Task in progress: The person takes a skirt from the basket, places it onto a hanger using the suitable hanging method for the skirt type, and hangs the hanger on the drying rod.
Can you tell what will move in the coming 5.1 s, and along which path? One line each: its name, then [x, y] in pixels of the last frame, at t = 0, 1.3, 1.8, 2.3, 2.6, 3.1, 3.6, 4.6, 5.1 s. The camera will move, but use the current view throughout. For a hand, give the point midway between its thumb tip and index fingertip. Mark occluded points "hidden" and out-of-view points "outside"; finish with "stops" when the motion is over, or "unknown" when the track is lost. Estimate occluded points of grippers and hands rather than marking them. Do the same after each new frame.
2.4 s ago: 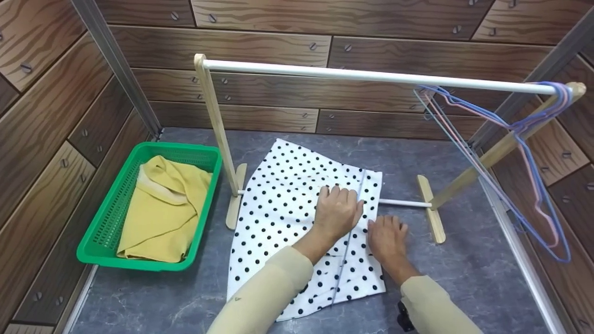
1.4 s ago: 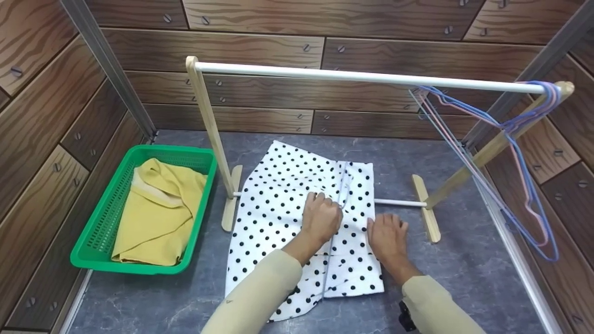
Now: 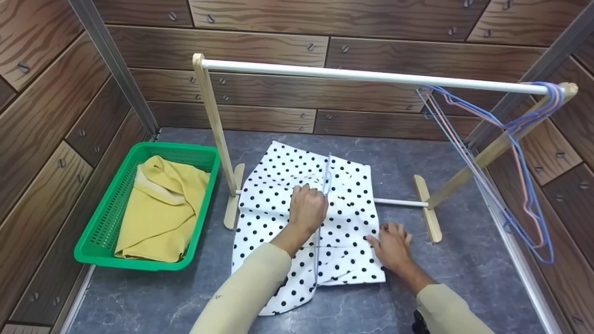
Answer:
white polka-dot skirt: [306, 223] [307, 231] [319, 225] [310, 225] [308, 221] [308, 221] [308, 221] [307, 215] [323, 206]
light blue hanger: [322, 218] [313, 221] [311, 221] [314, 223] [315, 221] [318, 219] [317, 218] [340, 182] [341, 158]
left hand: [329, 202] [324, 206] [322, 205] [328, 204] [327, 203] [327, 201] [326, 198] [343, 166] [343, 161]
right hand: [379, 239] [375, 213] [390, 202] [348, 242] [334, 274] [332, 291] [331, 291] [346, 214] [354, 198]

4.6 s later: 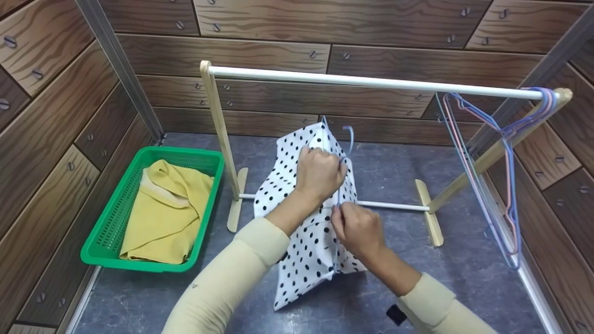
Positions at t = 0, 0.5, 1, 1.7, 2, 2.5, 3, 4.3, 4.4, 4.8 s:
white polka-dot skirt: [309, 218] [324, 208] [316, 205] [323, 205] [327, 205] [342, 193] [363, 189] [419, 191] [417, 192] [410, 191]
light blue hanger: [342, 186] [342, 162] [336, 156] [344, 158] [352, 161] [371, 158] [399, 153] [473, 153] stops
left hand: [344, 170] [344, 165] [331, 181] [334, 186] [333, 187] [306, 191] [245, 205] [214, 241] stops
right hand: [348, 216] [355, 201] [351, 204] [356, 205] [364, 201] [380, 196] [403, 189] [479, 187] stops

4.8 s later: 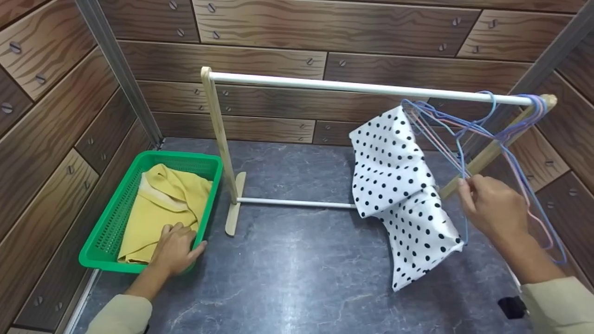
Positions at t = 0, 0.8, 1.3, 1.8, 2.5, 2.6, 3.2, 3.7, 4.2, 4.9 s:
light blue hanger: [461, 156] [461, 156] [461, 154] [451, 172] stops
left hand: [212, 245] [210, 247] [209, 246] [209, 246] [210, 247] [209, 246] [202, 237] [182, 237] [173, 245] [176, 242]
right hand: [471, 190] [466, 196] [466, 190] [471, 139] [443, 98] [441, 100] [441, 102] [440, 101] [440, 100] [433, 104]

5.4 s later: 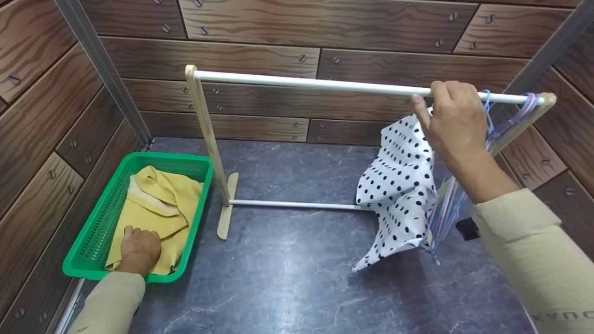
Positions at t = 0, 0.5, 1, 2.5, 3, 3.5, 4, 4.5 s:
yellow skirt: [157, 218] [163, 218] [167, 214] [231, 211] [242, 217] [260, 222] [315, 260] [317, 260]
left hand: [167, 252] [162, 228] [163, 200] [296, 167] [333, 192] [363, 200] [376, 215] [351, 219]

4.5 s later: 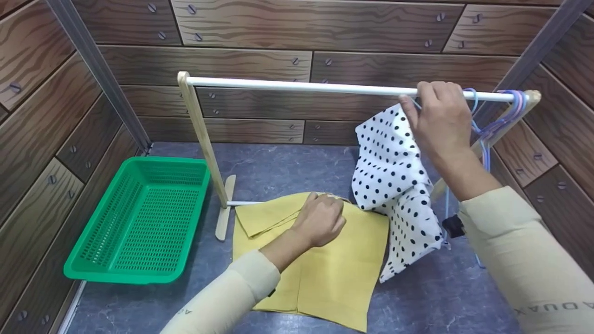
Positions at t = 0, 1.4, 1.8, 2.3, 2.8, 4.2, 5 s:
yellow skirt: [311, 257] [310, 258] [311, 258] [310, 259] [310, 257] [320, 249] [319, 241]
left hand: [345, 217] [287, 262] [276, 290] [275, 297] [275, 288] [293, 254] [293, 233]
right hand: [415, 103] [416, 103] [416, 101] [419, 102] [420, 102] [381, 157] [350, 200]

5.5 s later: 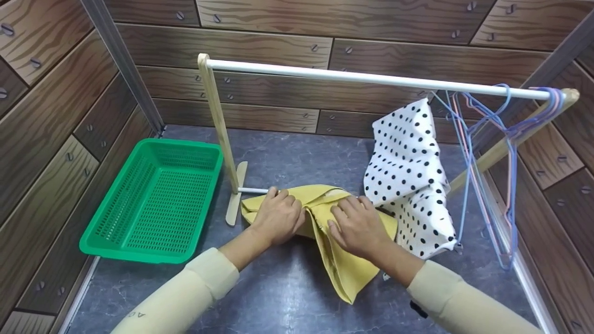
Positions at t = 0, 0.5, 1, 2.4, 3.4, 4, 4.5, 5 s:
yellow skirt: [327, 227] [322, 222] [318, 216] [317, 220] [319, 224] [318, 238] [320, 242] [321, 237]
left hand: [306, 213] [306, 207] [307, 218] [295, 226] [288, 217] [312, 223] [308, 222] [300, 218]
right hand: [340, 219] [338, 226] [351, 218] [367, 226] [367, 223] [314, 226] [324, 226] [331, 217]

